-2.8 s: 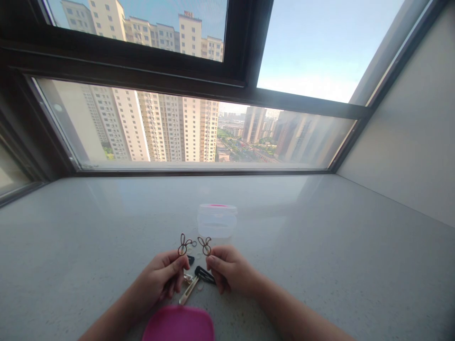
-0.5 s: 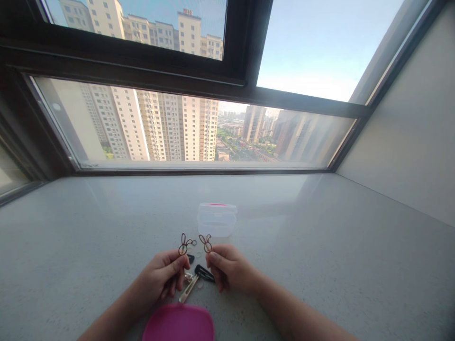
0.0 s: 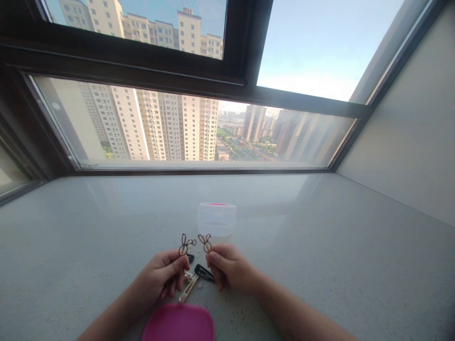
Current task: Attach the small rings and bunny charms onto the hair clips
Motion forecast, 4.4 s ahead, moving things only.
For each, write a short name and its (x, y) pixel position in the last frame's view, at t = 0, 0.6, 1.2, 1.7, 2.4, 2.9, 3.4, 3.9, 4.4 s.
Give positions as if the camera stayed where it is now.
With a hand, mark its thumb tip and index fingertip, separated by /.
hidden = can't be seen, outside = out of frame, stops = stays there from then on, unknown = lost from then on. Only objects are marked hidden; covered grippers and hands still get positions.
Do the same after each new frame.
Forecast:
brown wire bunny hair clip: (206, 244) (206, 245) (206, 245) (206, 245) (206, 244) (206, 245) (205, 246) (203, 249) (202, 253)
right hand: (208, 253)/(210, 267) (208, 254)/(210, 267) (209, 253)/(211, 268) (208, 253)/(210, 268) (208, 255)/(210, 268) (208, 254)/(210, 268) (208, 254)/(212, 269) (206, 259)/(213, 272) (204, 265)/(213, 277)

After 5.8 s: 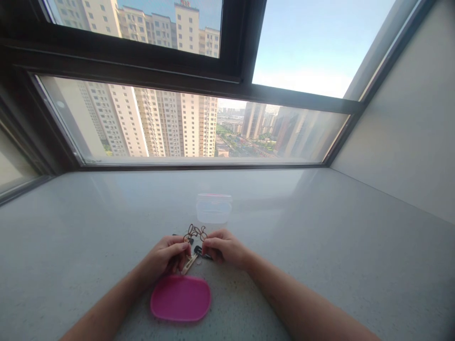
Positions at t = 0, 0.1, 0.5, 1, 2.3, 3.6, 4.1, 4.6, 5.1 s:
brown wire bunny hair clip: (190, 235) (191, 236) (191, 240) (187, 240) (178, 235) (181, 232) (182, 229) stops
left hand: (190, 244)/(192, 256) (190, 246)/(192, 257) (189, 251)/(193, 259) (182, 250)/(188, 257) (181, 242)/(185, 246) (183, 242)/(181, 244) (184, 240)/(182, 242) stops
right hand: (206, 242)/(203, 254) (206, 244)/(203, 256) (204, 253)/(200, 259) (211, 251)/(205, 254) (205, 250)/(204, 250) stops

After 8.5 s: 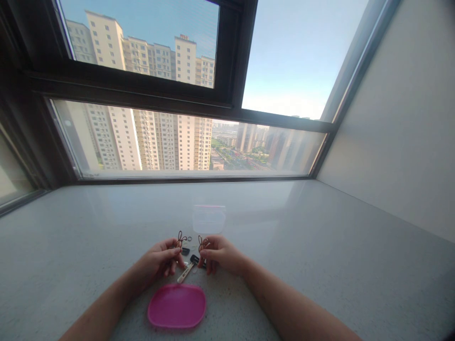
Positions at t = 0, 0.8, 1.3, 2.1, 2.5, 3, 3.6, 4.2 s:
brown wire bunny hair clip: (181, 240) (181, 239) (181, 241) (177, 245) (175, 246) (173, 243) stops
brown wire bunny hair clip: (202, 243) (201, 244) (201, 245) (200, 253) (199, 248) (201, 242) stops
left hand: (182, 249)/(181, 251) (182, 250)/(180, 251) (181, 252)/(181, 252) (181, 258)/(182, 254) (181, 260)/(181, 253) (182, 254)/(183, 251) stops

